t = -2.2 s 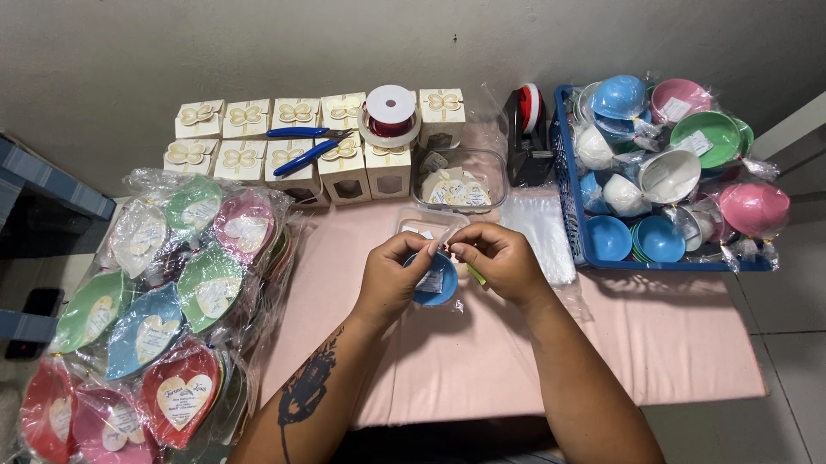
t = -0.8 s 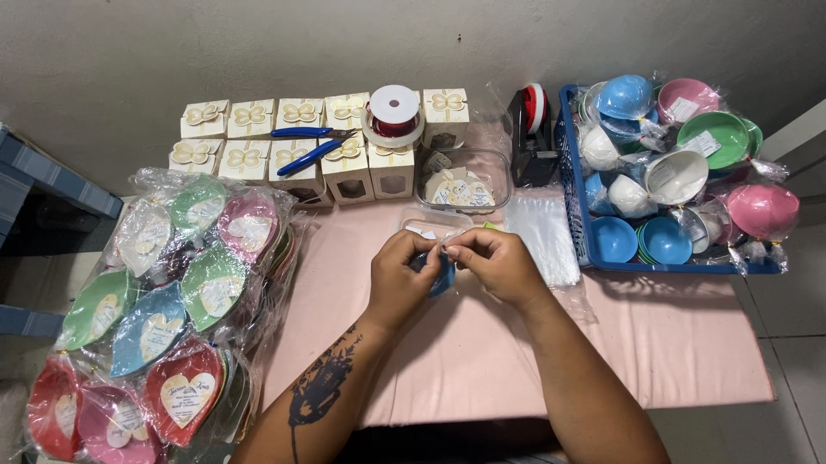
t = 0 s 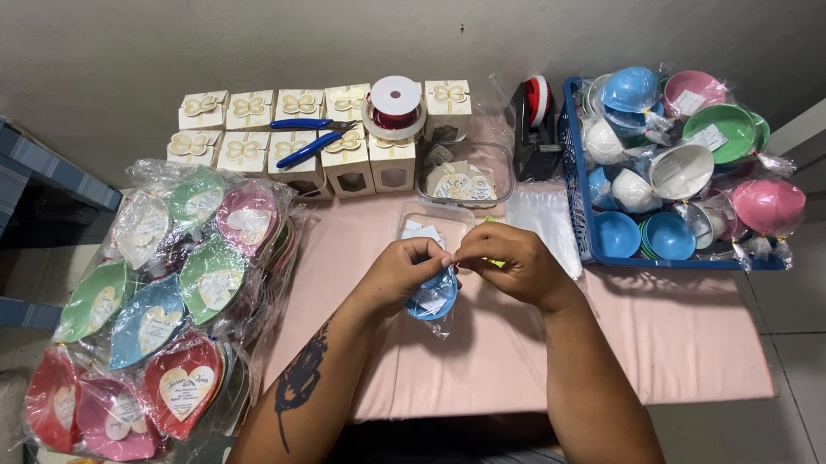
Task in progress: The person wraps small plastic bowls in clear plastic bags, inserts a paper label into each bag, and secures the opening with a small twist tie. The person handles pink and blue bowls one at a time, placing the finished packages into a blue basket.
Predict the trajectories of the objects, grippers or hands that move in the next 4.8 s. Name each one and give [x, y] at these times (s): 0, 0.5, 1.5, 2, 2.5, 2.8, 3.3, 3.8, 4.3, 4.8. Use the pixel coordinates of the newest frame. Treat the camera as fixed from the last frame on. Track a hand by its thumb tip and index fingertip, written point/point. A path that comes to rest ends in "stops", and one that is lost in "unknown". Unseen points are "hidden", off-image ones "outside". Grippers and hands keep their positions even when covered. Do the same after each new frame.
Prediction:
blue bowl wrapped in clear bag with label: [432, 293] [437, 291] [437, 281] [439, 275] [440, 267] [438, 266] [433, 267] [444, 247] [446, 244] [449, 241]
left hand: [456, 265]/[450, 271] [455, 265]/[451, 267] [451, 260]/[449, 259] [447, 257]/[450, 249] [443, 257]/[448, 254] [449, 254]/[445, 244] [447, 249]/[443, 241] [409, 232]/[412, 212] [462, 266]/[436, 218] [447, 267]/[444, 230]
right hand: [459, 261]/[452, 264] [460, 258]/[454, 258] [457, 262]/[462, 258] [461, 252]/[465, 250] [458, 252]/[458, 251] [463, 254]/[467, 250] [461, 248]/[459, 250] [475, 233]/[481, 251] [476, 230]/[477, 247] [460, 252]/[454, 215]

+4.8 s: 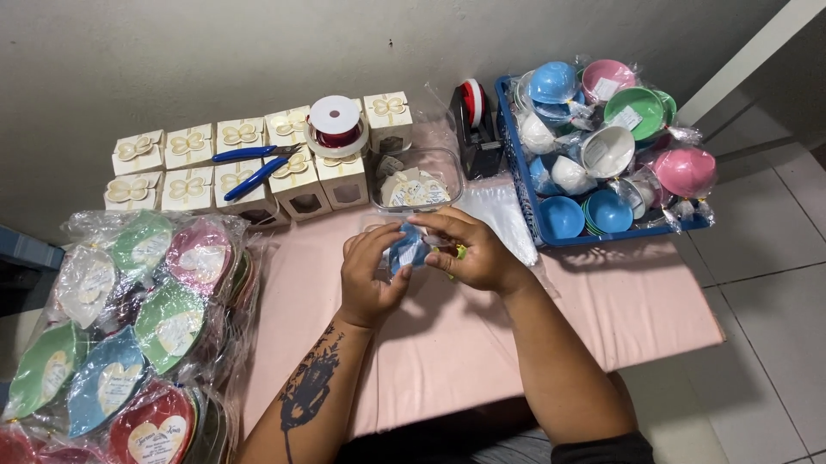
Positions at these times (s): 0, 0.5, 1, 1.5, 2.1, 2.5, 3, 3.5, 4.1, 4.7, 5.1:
blue bowl wrapped in clear bag with label: [409, 246] [441, 239] [579, 123] [618, 43] [614, 68] stops
clear plastic bag: hidden hidden hidden hidden hidden hidden [498, 228] [498, 228] [497, 232] [522, 263] [452, 236]
left hand: [411, 271]/[403, 236] [380, 260]/[387, 228] [379, 250]/[388, 231] [385, 246]/[388, 232] [386, 247]/[389, 234] [391, 254]/[395, 238] [389, 251]/[395, 238] [393, 251]/[399, 238] [391, 251]/[398, 240] [402, 259]/[406, 246] [423, 333]/[428, 251]
right hand: [421, 255]/[410, 220] [451, 225]/[455, 222] [613, 113]/[617, 111] [634, 42]/[645, 36] [616, 89]/[631, 60] [538, 272]/[537, 267] [522, 277]/[523, 273] [514, 274]/[520, 278] [517, 273]/[518, 273] [569, 281]/[563, 279] [506, 219]/[504, 222]

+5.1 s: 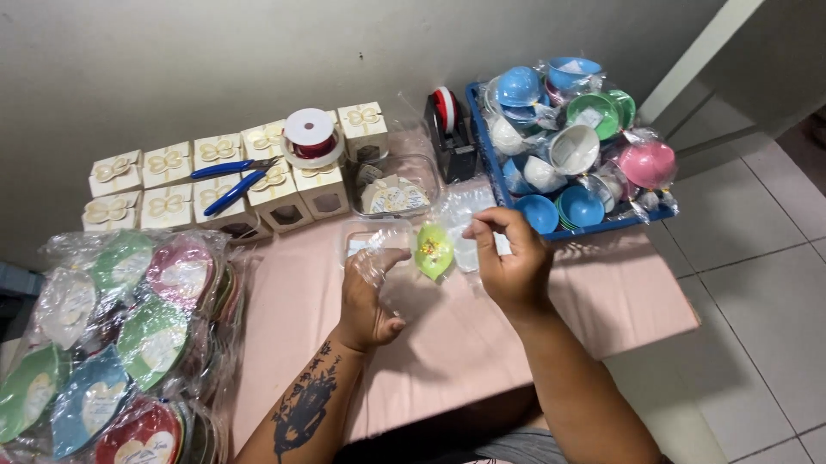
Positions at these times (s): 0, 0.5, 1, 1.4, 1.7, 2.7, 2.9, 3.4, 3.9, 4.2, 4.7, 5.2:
small blue plastic bowl: [536, 215] [536, 215] [536, 215] [536, 215] [536, 215] [536, 215] [536, 215] [536, 215] [533, 217] [535, 212] [457, 228] [388, 233]
clear plastic bag: [426, 237] [366, 244] [378, 244] [345, 232] [344, 238] [359, 236] [356, 235] [354, 231] [358, 234] [360, 232] [350, 230] [343, 231]
left hand: [403, 333]/[406, 254] [370, 257]/[391, 260] [335, 253]/[353, 228] [345, 247]/[361, 219] [337, 240]/[358, 235] [362, 245]/[375, 214] [350, 243]/[366, 218] [356, 249]/[370, 234] [362, 252]/[375, 243] [362, 254]/[375, 243] [350, 243]/[358, 226] [354, 238]/[352, 218]
right hand: [477, 218]/[475, 221] [411, 232]/[413, 218] [419, 227]/[416, 226] [396, 264]/[382, 245] [376, 284]/[367, 259] [384, 282]/[360, 242] [401, 272]/[392, 260] [553, 208]/[551, 200] [543, 206]/[555, 208] [551, 202]/[560, 204] [483, 220]/[493, 225] [413, 222]/[420, 225]

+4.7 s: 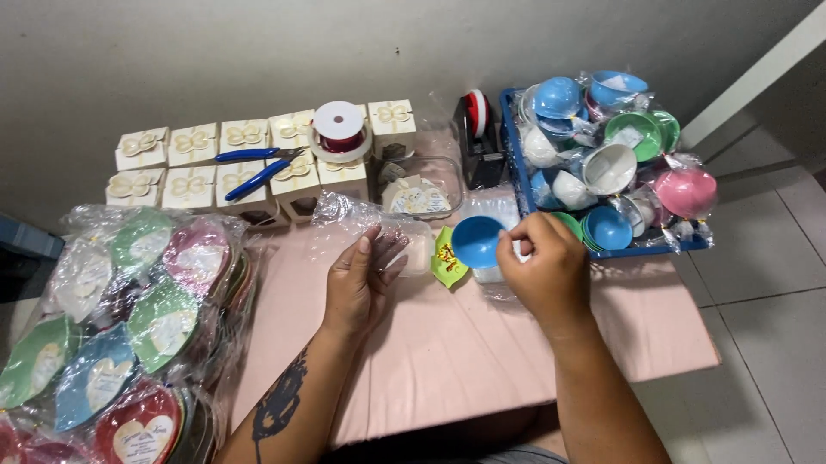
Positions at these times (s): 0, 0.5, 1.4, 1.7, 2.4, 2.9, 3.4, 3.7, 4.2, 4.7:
small blue plastic bowl: [479, 241] [406, 238] [401, 240] [393, 239] [341, 224] [333, 224] [339, 222] [369, 221] [394, 231] [388, 231]
clear plastic bag: [368, 229] [361, 230] [392, 243] [392, 241] [358, 226] [350, 221] [368, 217] [378, 219] [394, 232] [391, 234]
small white paper label: hidden hidden hidden hidden [386, 255] [381, 253] [424, 215] [416, 223] [408, 232] [388, 238]
left hand: [366, 243]/[376, 227] [372, 239]/[371, 218] [389, 249]/[375, 219] [373, 244]/[365, 214] [326, 229]/[321, 216] [317, 230]/[313, 220] [326, 229]/[318, 215] [376, 243]/[328, 209] [398, 253]/[349, 215] [371, 243]/[367, 222]
right hand: [506, 235]/[517, 242] [434, 229]/[440, 232] [444, 218]/[433, 220] [433, 226]/[432, 226] [407, 244]/[398, 240] [396, 263]/[393, 254] [437, 216]/[429, 207] [429, 225]/[432, 213] [424, 229]/[428, 220] [420, 228]/[420, 224]

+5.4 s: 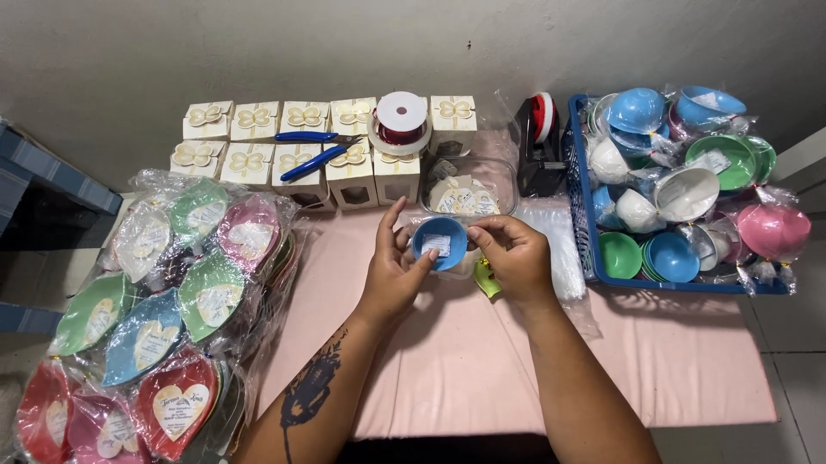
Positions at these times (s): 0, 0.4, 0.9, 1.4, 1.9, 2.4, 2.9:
small blue plastic bowl: [439, 244] [435, 251] [431, 250] [407, 242] [418, 253] [433, 261] [425, 256]
left hand: [434, 254]/[402, 202] [455, 274]/[439, 222] [446, 265]/[440, 221] [398, 246]/[407, 214] [403, 248]/[425, 233] [431, 261]/[439, 231] [439, 265]/[437, 239]
right hand: [472, 229]/[472, 225] [466, 234]/[463, 231] [473, 228]/[461, 232] [461, 248]/[472, 209] [454, 269]/[460, 237] [454, 256]/[460, 255] [457, 257]/[480, 234]

